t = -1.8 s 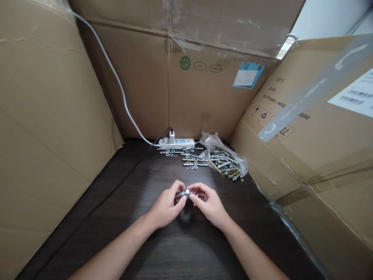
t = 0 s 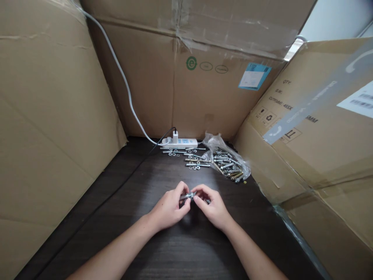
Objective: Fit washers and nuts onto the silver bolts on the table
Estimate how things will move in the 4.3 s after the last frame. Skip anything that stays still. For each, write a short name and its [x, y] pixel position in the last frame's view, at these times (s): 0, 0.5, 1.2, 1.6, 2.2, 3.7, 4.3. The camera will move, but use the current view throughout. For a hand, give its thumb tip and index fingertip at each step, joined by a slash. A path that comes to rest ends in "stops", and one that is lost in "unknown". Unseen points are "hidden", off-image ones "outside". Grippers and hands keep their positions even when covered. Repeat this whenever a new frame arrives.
right hand: [194, 195]/[193, 199] [196, 200]/[191, 193] [196, 197]/[195, 197] [196, 196]/[198, 207] [194, 202]/[191, 197] [192, 200]/[193, 206] [191, 203]/[195, 209]

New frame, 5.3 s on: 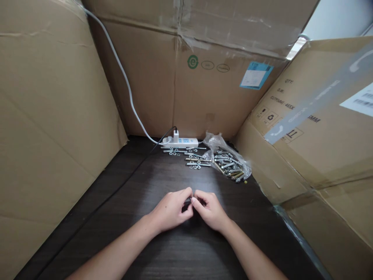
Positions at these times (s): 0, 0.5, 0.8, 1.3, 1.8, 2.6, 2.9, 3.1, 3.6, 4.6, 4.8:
right hand: [192, 200]/[199, 209] [192, 203]/[196, 208] [192, 201]/[198, 209] [192, 202]/[196, 207] [193, 201]/[192, 202] [194, 203]/[193, 200] [197, 204]/[193, 200] [196, 202]/[194, 199] [196, 202]/[193, 198] [194, 199]/[194, 204] [193, 202]/[194, 203]

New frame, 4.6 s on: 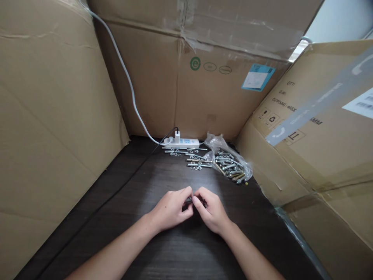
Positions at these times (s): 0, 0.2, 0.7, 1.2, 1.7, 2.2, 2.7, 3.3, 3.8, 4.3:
silver bolt with nut and washers: [190, 200] [191, 198] [190, 199] [193, 202] [200, 196] [197, 192] stops
left hand: [189, 205]/[190, 204] [190, 205]/[191, 202] [190, 206]/[189, 204] [191, 209]/[193, 206] [192, 196]/[189, 204] [189, 188]/[185, 200] [189, 190]/[189, 192] [189, 190]/[182, 200] [189, 189]/[188, 195] [190, 191]/[188, 196]
right hand: [195, 199]/[195, 204] [194, 202]/[194, 203] [193, 204]/[194, 202] [195, 205]/[198, 211] [207, 193]/[210, 202] [204, 192]/[207, 199] [203, 192]/[208, 201] [202, 192]/[199, 193] [204, 192]/[203, 201] [205, 189]/[206, 202]

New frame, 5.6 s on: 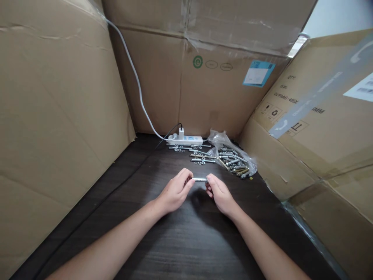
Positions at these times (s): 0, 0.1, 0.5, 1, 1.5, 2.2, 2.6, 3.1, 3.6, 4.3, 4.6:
silver bolt with nut and washers: [200, 180] [200, 179] [199, 180] [200, 181] [200, 182] [208, 172] [220, 161] hidden hidden hidden hidden
silver bolt: [203, 160] [203, 160] [203, 160] [203, 160] [203, 160] [203, 160] [203, 160] [203, 160] [203, 160] [194, 160] [188, 160]
left hand: [194, 179]/[193, 184] [193, 179]/[191, 187] [193, 179]/[190, 187] [193, 179]/[191, 187] [195, 190]/[192, 190] [193, 186]/[194, 186] [192, 187]/[192, 192] [191, 187]/[192, 193] [191, 187]/[192, 193] [188, 184]/[190, 190] [175, 175]/[178, 163]
right hand: [209, 177]/[209, 188] [208, 178]/[208, 188] [208, 177]/[208, 190] [208, 178]/[208, 188] [205, 178]/[202, 177] [214, 171]/[209, 171] [222, 164]/[220, 162] [229, 148]/[228, 149] [215, 157]/[212, 157] [204, 160]/[200, 160] [199, 160]/[195, 160]

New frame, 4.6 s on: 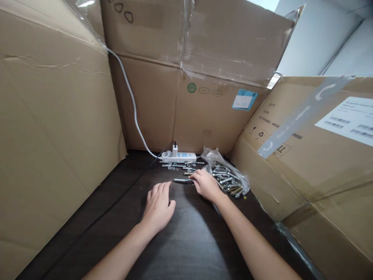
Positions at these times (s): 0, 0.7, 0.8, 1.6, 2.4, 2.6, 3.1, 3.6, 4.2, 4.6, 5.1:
silver bolt: [183, 180] [184, 190] [186, 193] [181, 196] [181, 199] [181, 199] [182, 200] [188, 202] [190, 204] stops
silver hex nut: [198, 183] [198, 183] [198, 183] [198, 184] [209, 180] hidden hidden hidden hidden hidden hidden
left hand: [170, 199]/[172, 185] [176, 199]/[183, 183] [182, 209]/[188, 188] [181, 203]/[186, 186] [182, 206]/[186, 188] [182, 207]/[186, 189] [183, 209]/[188, 189] [188, 212]/[193, 190] [189, 214]/[196, 190] [188, 213]/[197, 194] [190, 214]/[197, 197]
right hand: [194, 180]/[190, 180] [187, 194]/[184, 187] [185, 196]/[182, 191] [199, 187]/[195, 183] [206, 176]/[202, 178] [196, 187]/[195, 184] [194, 188]/[198, 189] [190, 185]/[196, 191] [190, 187]/[193, 190] [191, 184]/[195, 192] [192, 187]/[198, 193]

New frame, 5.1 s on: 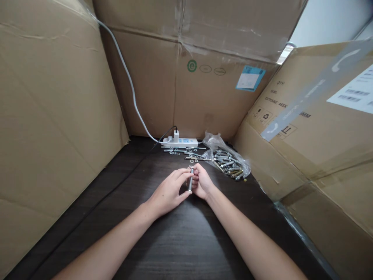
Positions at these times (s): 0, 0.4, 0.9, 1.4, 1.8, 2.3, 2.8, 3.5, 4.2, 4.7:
silver bolt: [191, 181] [189, 182] [187, 185] [185, 185] [185, 185] [186, 183] [187, 183] [188, 184] [189, 190] [191, 190]
flat silver washer: [192, 169] [191, 172] [186, 177] [184, 178] [185, 178] [186, 176] [186, 176] [187, 176] hidden hidden
left hand: [189, 191]/[196, 177] [189, 194]/[193, 174] [186, 195]/[188, 176] [186, 195]/[187, 177] [186, 195]/[187, 178] [186, 193]/[188, 174] [187, 193]/[190, 172] [187, 194]/[190, 172] [189, 201]/[193, 179] [191, 203]/[196, 178]
right hand: [191, 168]/[198, 174] [191, 172]/[198, 175] [193, 168]/[198, 172] [191, 170]/[191, 169] [191, 172]/[190, 171] [188, 167]/[189, 173] [187, 168]/[192, 175] [186, 170]/[191, 175] [196, 158]/[185, 165] [188, 164]/[181, 170]

